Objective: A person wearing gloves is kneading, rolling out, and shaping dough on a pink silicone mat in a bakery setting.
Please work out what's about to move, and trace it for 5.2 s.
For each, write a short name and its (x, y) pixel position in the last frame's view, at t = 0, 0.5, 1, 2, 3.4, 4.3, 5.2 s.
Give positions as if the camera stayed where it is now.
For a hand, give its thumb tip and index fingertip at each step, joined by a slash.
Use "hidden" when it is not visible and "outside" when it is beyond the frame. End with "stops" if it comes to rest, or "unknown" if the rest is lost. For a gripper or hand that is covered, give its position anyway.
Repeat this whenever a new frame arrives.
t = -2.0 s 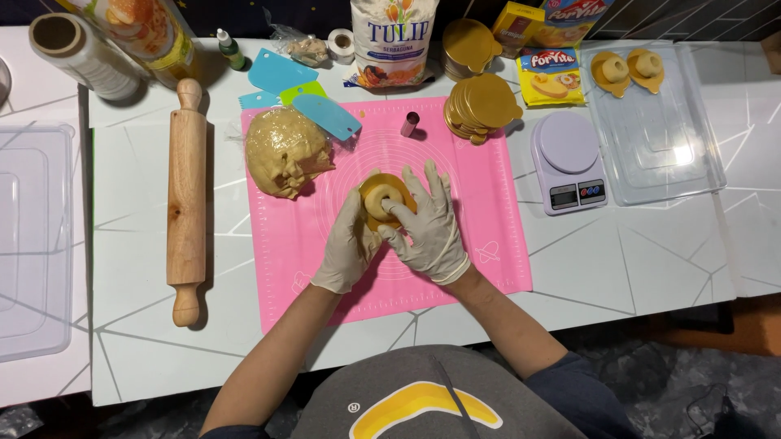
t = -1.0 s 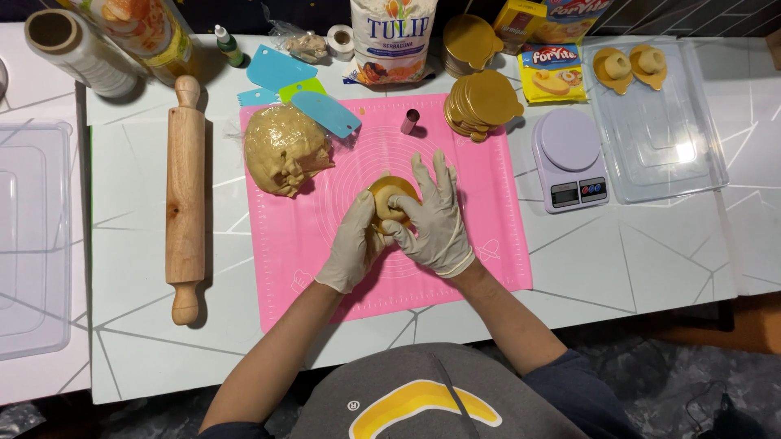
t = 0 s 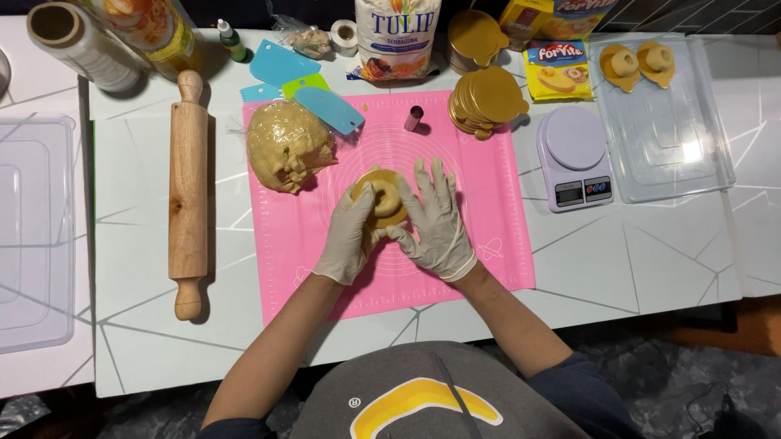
dough ring on a gold round board: (381, 199) (385, 199) (390, 207) (391, 204) (390, 201) (380, 201) (417, 171)
left hand: (372, 185)/(376, 180) (352, 176)/(376, 173) (356, 181)/(386, 178) (365, 188)/(383, 168) (368, 184)/(378, 167) (387, 195)/(367, 165) (335, 173)/(292, 138)
right hand: (384, 228)/(395, 177) (394, 228)/(404, 173) (416, 215)/(391, 181) (408, 225)/(392, 198) (397, 221)/(396, 179) (399, 206)/(400, 185) (431, 186)/(429, 178)

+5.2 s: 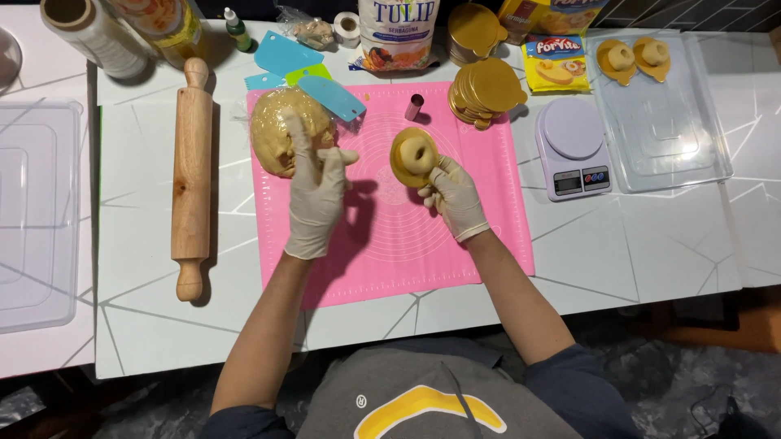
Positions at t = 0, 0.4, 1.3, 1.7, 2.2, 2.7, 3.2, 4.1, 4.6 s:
dough ring on a gold round board: (415, 156) (418, 157) (396, 179) (391, 182) (389, 186) (394, 176) (443, 142) (702, 81) (686, 65)
left hand: (335, 151)/(293, 115) (336, 157)/(314, 129) (393, 178)/(385, 167) (392, 183)/(378, 160) (384, 194)/(372, 159) (391, 190)/(355, 142) (375, 178)/(370, 147) (308, 222)/(310, 199) (302, 216)/(308, 192)
right hand: (429, 171)/(427, 163) (433, 170)/(432, 161) (397, 213)/(410, 189) (394, 212)/(405, 189) (393, 216)/(400, 189) (406, 192)/(408, 179) (445, 163)/(449, 153) (691, 96)/(705, 87) (663, 120)/(667, 90)

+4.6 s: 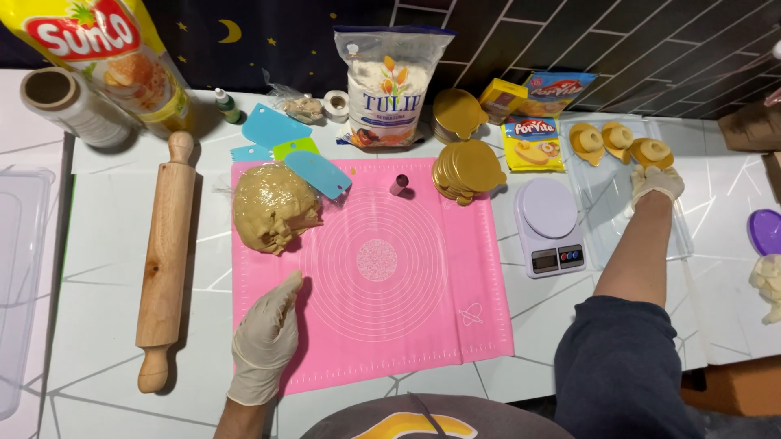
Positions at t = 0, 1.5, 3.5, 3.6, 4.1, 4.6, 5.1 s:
left hand: (286, 301)/(294, 279) (293, 332)/(287, 301) (291, 326)/(287, 298) (292, 316)/(286, 303) (305, 239)/(284, 213) (302, 242)/(284, 211) (300, 244)/(284, 213)
right hand: (633, 197)/(636, 169) (650, 206)/(639, 184) (656, 177)/(642, 169) (597, 208)/(582, 202) (396, 290)/(390, 283) (581, 183)/(600, 178) (580, 195)/(583, 190)

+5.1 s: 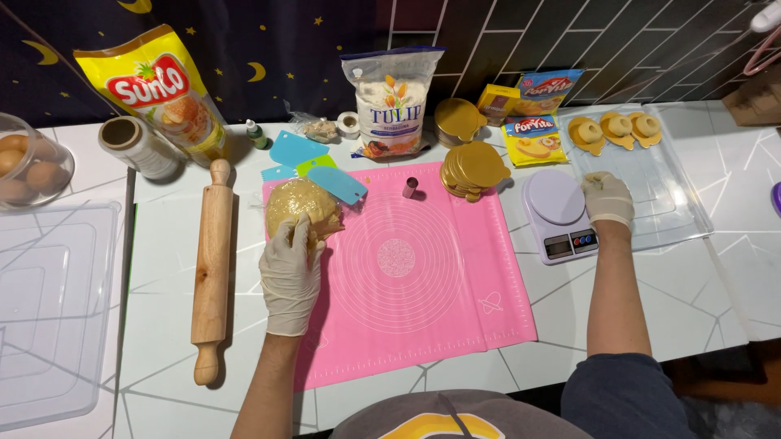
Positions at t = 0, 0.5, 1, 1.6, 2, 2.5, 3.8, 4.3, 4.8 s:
blue plastic dough scraper: (337, 184) (337, 184) (337, 184) (337, 184) (337, 184) (334, 180) (627, 155) (769, 141) (548, 155)
left hand: (322, 242)/(307, 215) (322, 239)/(308, 217) (315, 238)/(307, 226) (315, 240)/(311, 235) (315, 240)/(309, 230) (308, 242)/(300, 222) (317, 240)/(307, 223) (315, 241)/(302, 224) (313, 243)/(303, 233)
right hand: (586, 183)/(589, 178) (557, 177)/(557, 177) (391, 259)/(384, 249) (459, 192)/(469, 168) (421, 191)/(421, 179) (338, 196)/(341, 172) (614, 177)/(666, 150) (766, 162)/(768, 166) (547, 166)/(557, 137)

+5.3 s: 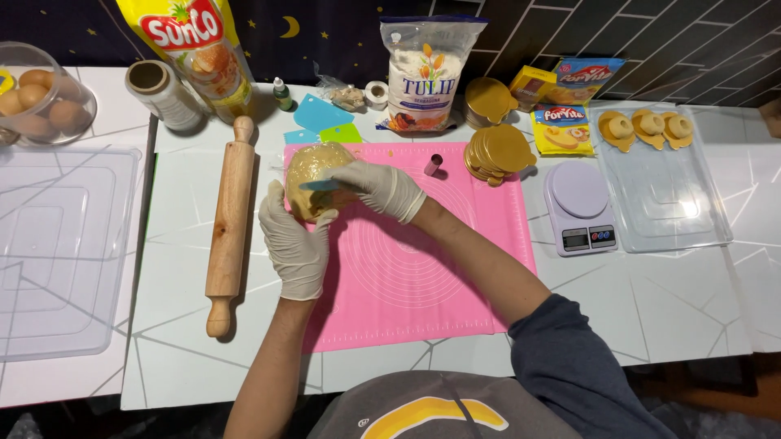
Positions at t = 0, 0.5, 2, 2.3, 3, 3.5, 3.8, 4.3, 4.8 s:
blue plastic dough scraper: (321, 185) (333, 186) (311, 205) (362, 202) (351, 200) (344, 213) (293, 216) (401, 208) (298, 226)
left hand: (336, 210)/(277, 185) (328, 217)/(323, 212) (368, 260)/(331, 227) (363, 239)/(336, 206) (363, 244)/(335, 216) (366, 248)/(333, 215) (362, 257)/(332, 232) (359, 251)/(331, 217) (336, 259)/(324, 241)
right hand: (340, 184)/(326, 177) (349, 193)/(334, 180) (322, 213)/(312, 202) (372, 208)/(360, 195) (368, 207)/(351, 193) (357, 220)/(337, 203) (313, 222)/(298, 207) (410, 216)/(407, 200) (314, 230)/(290, 214)

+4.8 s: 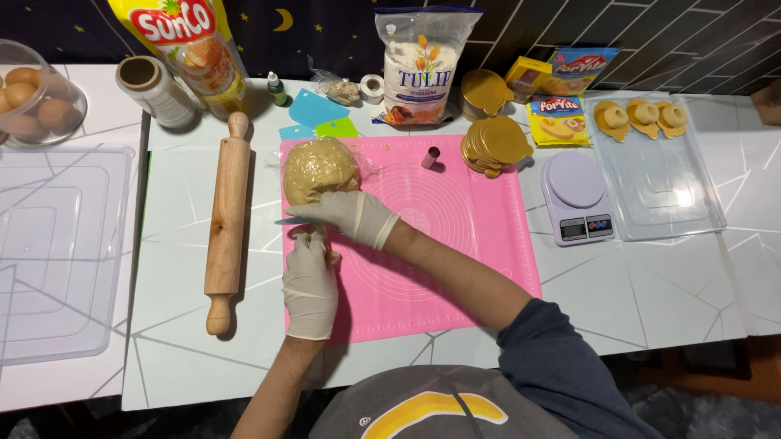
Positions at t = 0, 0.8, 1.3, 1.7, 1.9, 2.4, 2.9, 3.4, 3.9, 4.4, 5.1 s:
blue plastic dough scraper: (297, 221) (333, 189) (342, 181) stops
small piece of dough: (315, 237) (283, 213) (372, 216) (412, 233) (402, 233) (374, 229) (378, 232) (378, 234) (401, 231) stops
left hand: (335, 254)/(323, 236) (289, 214)/(277, 201) (379, 217)/(384, 199) (425, 227)/(419, 218) (408, 217)/(405, 214) (378, 214)/(374, 217) (383, 218)/(381, 220) (383, 218)/(382, 221) (406, 232)/(402, 210) (407, 232)/(390, 206) (418, 238)/(405, 230)
right hand: (313, 224)/(288, 209) (351, 194)/(332, 181) (403, 185)/(392, 166) (416, 261)/(423, 228) (463, 253)/(466, 224) (569, 237)/(589, 225) (594, 224)/(605, 214) (536, 194)/(612, 166) (439, 248)/(446, 219) (398, 250)/(404, 219) (398, 253)/(398, 230)

